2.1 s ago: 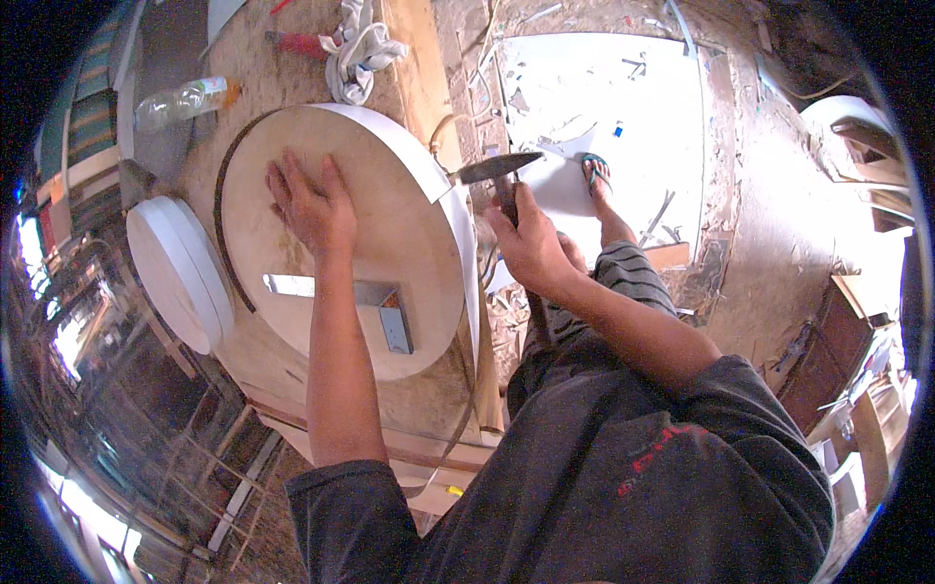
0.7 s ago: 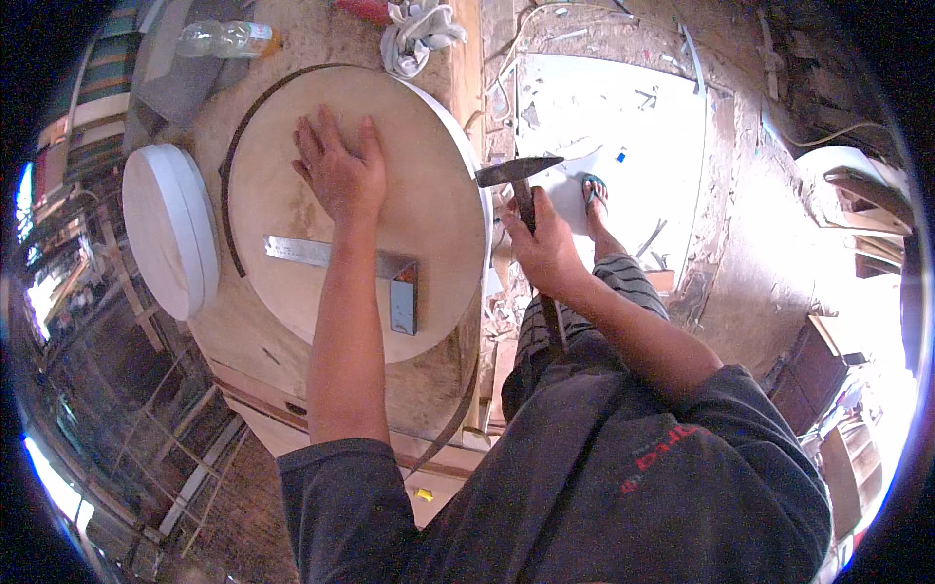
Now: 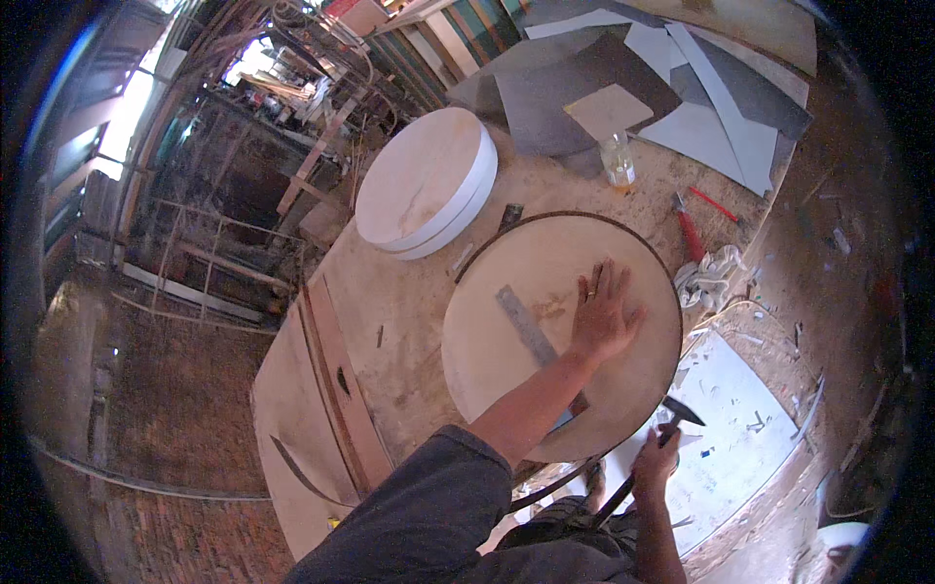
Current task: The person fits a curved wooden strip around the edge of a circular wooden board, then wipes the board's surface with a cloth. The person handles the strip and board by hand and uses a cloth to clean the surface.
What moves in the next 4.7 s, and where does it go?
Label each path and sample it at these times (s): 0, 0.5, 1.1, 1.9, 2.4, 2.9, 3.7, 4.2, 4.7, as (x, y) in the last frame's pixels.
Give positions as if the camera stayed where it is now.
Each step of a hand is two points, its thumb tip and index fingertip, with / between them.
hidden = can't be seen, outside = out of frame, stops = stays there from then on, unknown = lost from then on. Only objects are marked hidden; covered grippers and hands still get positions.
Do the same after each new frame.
hammer with dark handle: (653, 450) (688, 436) (731, 212) (745, 204) stops
metal try square: (541, 347) (541, 347) (541, 347) (548, 349) (670, 257) (694, 175) stops
white cloth with blue patch: (710, 280) (710, 280) (710, 280) (710, 280) (710, 280) (710, 280) (761, 225) (682, 453) (640, 508)
left hand: (642, 310)/(623, 269) (641, 309)/(626, 269) (603, 328)/(579, 297) (486, 418)/(472, 409) (467, 413)/(441, 407) (452, 402)/(420, 409) (453, 403)/(434, 410) (526, 455)/(517, 436) (622, 507)/(629, 498)
right hand: (652, 432)/(660, 428) (678, 426)/(688, 421) (727, 221)/(726, 204) (566, 418)/(544, 406) (660, 349)/(647, 320) (700, 249)/(688, 220) (770, 224)/(762, 217) (699, 453)/(692, 432) (632, 531)/(641, 488)

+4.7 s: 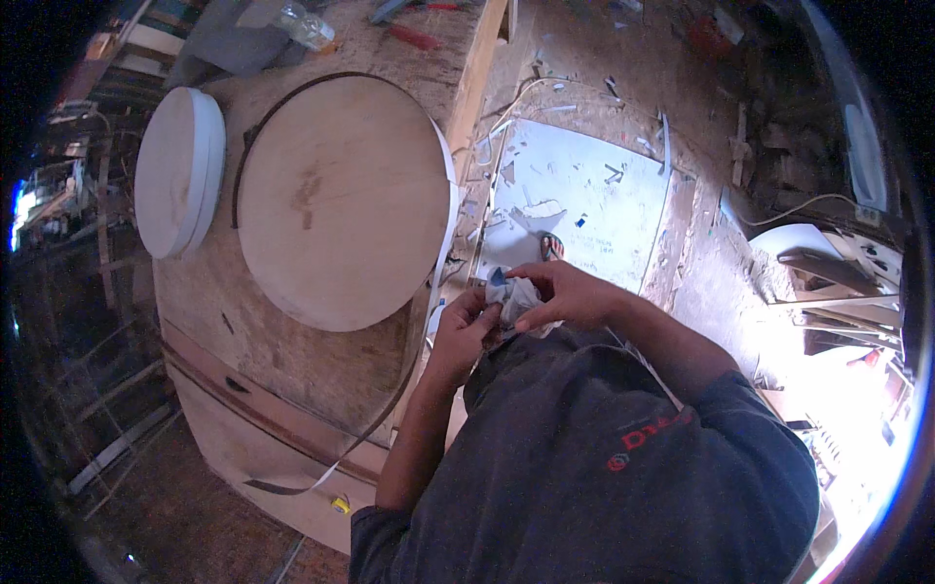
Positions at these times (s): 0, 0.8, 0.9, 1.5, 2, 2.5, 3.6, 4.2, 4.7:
white cloth with blue patch: (511, 298) (592, 221) (598, 220) (586, 219) (593, 268) (532, 219) (445, 346) (511, 333) (508, 346)
left hand: (498, 309)/(501, 297) (539, 248)/(545, 229) (541, 246)/(550, 227) (531, 245)/(522, 235) (537, 280)/(543, 256) (529, 256)/(523, 236) (468, 321)/(482, 302) (500, 305)/(504, 269) (493, 311)/(497, 276)
right hand: (519, 324)/(501, 281) (588, 242)/(558, 232) (591, 243)/(560, 234) (615, 187)/(612, 175) (580, 256)/(560, 189) (565, 218)/(526, 198) (498, 358)/(489, 327) (541, 347)/(551, 324) (550, 342)/(552, 329)

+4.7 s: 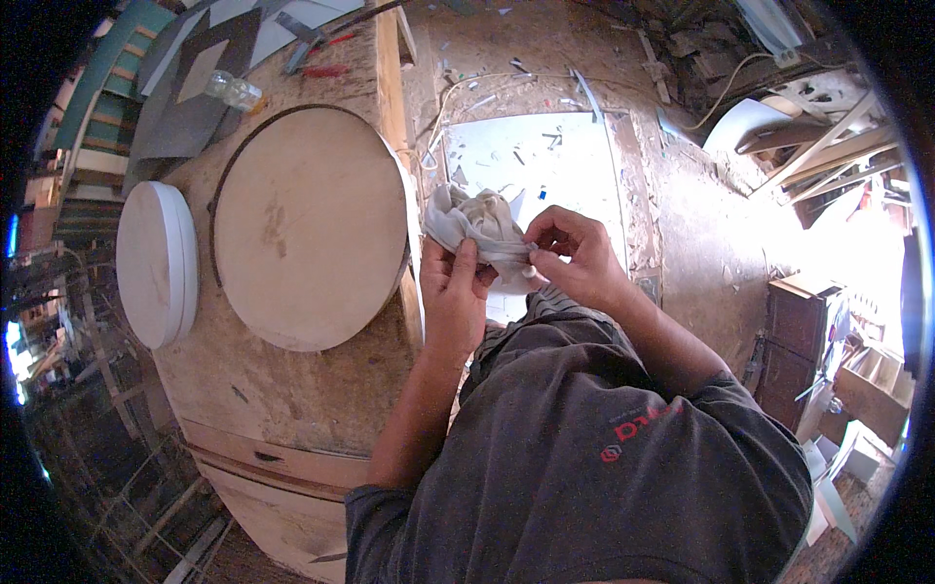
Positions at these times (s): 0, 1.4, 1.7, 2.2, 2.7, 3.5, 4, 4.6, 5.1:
white cloth with blue patch: (479, 231) (482, 220) (509, 239) (498, 199) (441, 171) (429, 187) (426, 203) (415, 229) (419, 222)
left hand: (467, 241)/(459, 212) (492, 236)/(494, 224) (508, 254)/(510, 251) (327, 223)/(288, 204) (343, 213)/(298, 187) (342, 219)/(299, 188) (331, 231)/(289, 199) unknown
right hand: (535, 252)/(531, 240) (564, 223)/(562, 172) (509, 261)/(505, 226) (486, 171)/(482, 189) (433, 154)/(427, 165) (423, 166)/(425, 182) (427, 179)/(432, 195) (415, 201)/(415, 220) (417, 190)/(420, 207)

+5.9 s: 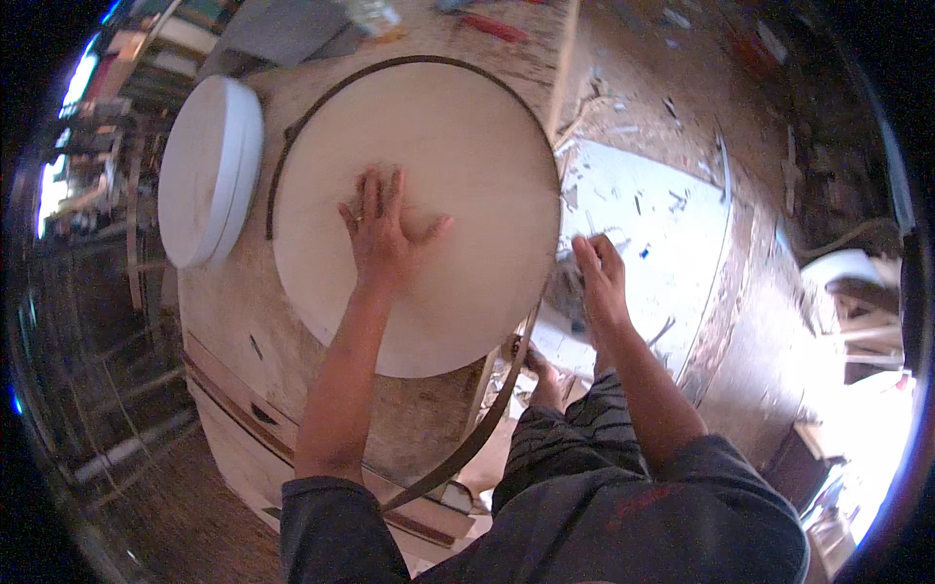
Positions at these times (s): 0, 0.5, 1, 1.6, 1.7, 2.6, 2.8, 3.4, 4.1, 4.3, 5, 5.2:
white cloth with blue patch: (570, 285) (571, 314) (585, 273) (576, 323) (575, 323) (570, 324) (573, 318) (617, 312) (601, 282) (600, 281) (637, 168) (603, 148)
large round wooden board: (416, 218) (415, 217) (417, 201) (420, 211) (417, 208) (424, 207) (429, 204) (429, 199) (444, 191) (447, 190) stops
long curved edging strip: (497, 412) (498, 413) (490, 403) (501, 399) (502, 395) (503, 388) (505, 385) (506, 387) (530, 383) (528, 387) (535, 383) (535, 383)
left hand: (441, 221)/(398, 169) (322, 318)/(310, 325) (353, 324)/(364, 324) (390, 356)/(367, 343) (389, 352)/(368, 341) (375, 322)/(383, 313) (384, 323)/(391, 314) (344, 303)/(353, 313) (363, 297)/(380, 300) (365, 297)/(381, 301) (442, 198)/(404, 156) (465, 199)/(421, 147)
right hand: (577, 240)/(575, 257) (546, 271)/(566, 222) (561, 225)/(567, 182) (549, 281)/(566, 236) (551, 280)/(568, 236) (547, 288)/(560, 242) (553, 281)/(565, 236) (637, 286)/(619, 286) (577, 254)/(591, 220) (580, 252)/(590, 219) (635, 142)/(639, 139) (602, 98)/(585, 115)

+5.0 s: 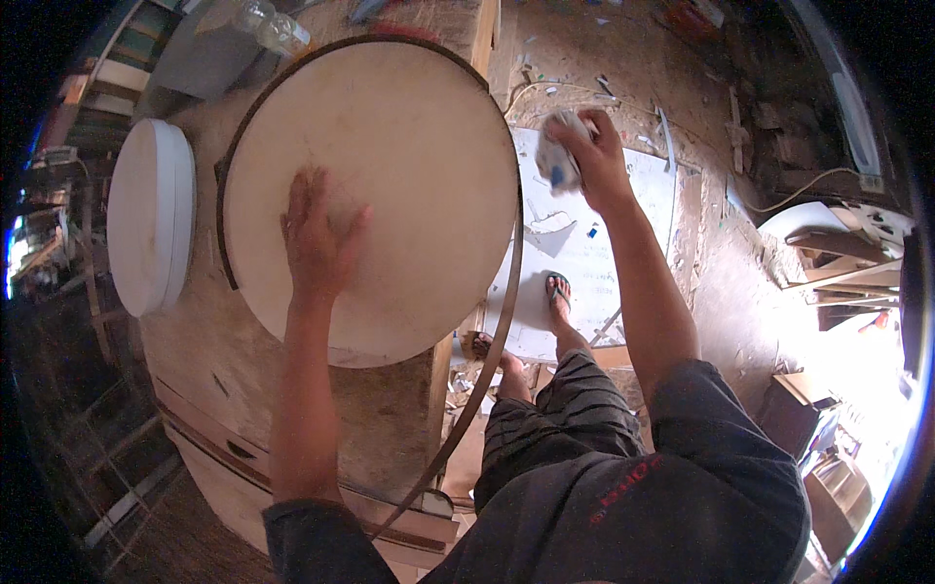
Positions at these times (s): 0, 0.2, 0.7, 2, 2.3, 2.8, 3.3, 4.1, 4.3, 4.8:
white cloth with blue patch: (560, 152) (522, 137) (537, 192) (512, 202) (490, 138) (491, 297) (534, 212) (488, 304) (515, 193) (509, 273)
left hand: (363, 215)/(321, 179) (387, 211)/(338, 166) (387, 213)/(340, 163) (370, 227)/(331, 172) (372, 226)/(328, 173) (372, 221)/(327, 172) (398, 214)/(346, 168) (373, 216)/(331, 166) (378, 211)/(333, 160) (383, 222)/(335, 171)
right hand: (553, 126)/(560, 121) (515, 87)/(501, 106) (536, 145)/(530, 167) (514, 142)/(506, 166) (477, 89)/(478, 102) (509, 244)/(500, 263) (540, 157)/(529, 180) (512, 239)/(499, 258) (521, 129)/(510, 153) (523, 214)/(511, 241)

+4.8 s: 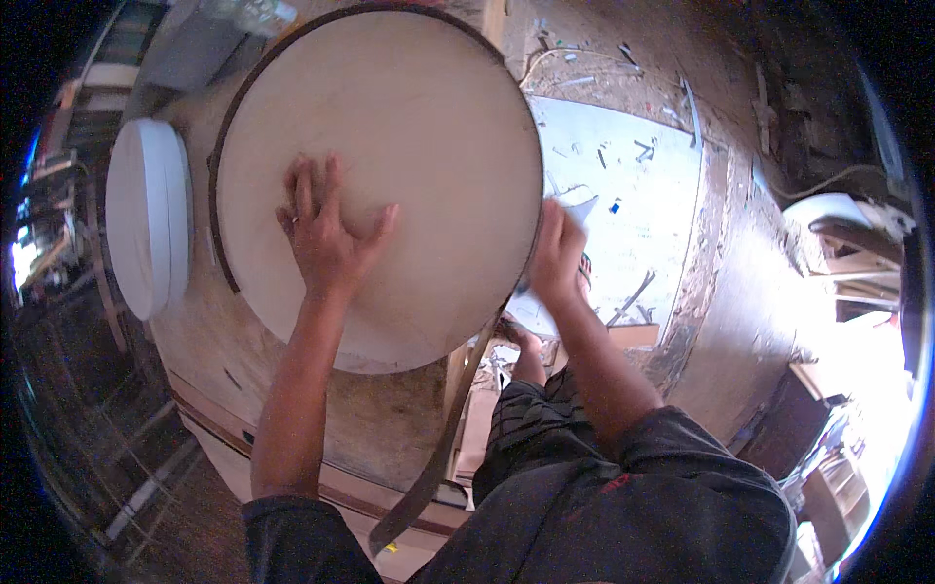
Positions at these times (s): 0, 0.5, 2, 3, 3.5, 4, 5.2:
white cloth with blue patch: (532, 266) hidden (557, 208) (518, 119) (525, 251) (507, 132) (561, 276)
long curved edging strip: (446, 438) (446, 438) (446, 438) (446, 438) (446, 438) (446, 438) (471, 431)
left hand: (391, 209)/(333, 155) (408, 198)/(346, 145) (411, 170)/(332, 131) (392, 182)/(326, 135) (387, 182)/(321, 140) (391, 194)/(320, 148) (303, 305)/(281, 305)
right hand: (550, 200)/(535, 229) (551, 80)/(546, 95) (561, 133)/(552, 167) (509, 52)/(507, 80) (542, 188)/(527, 214) (492, 81)/(499, 102) (529, 240)/(526, 196)

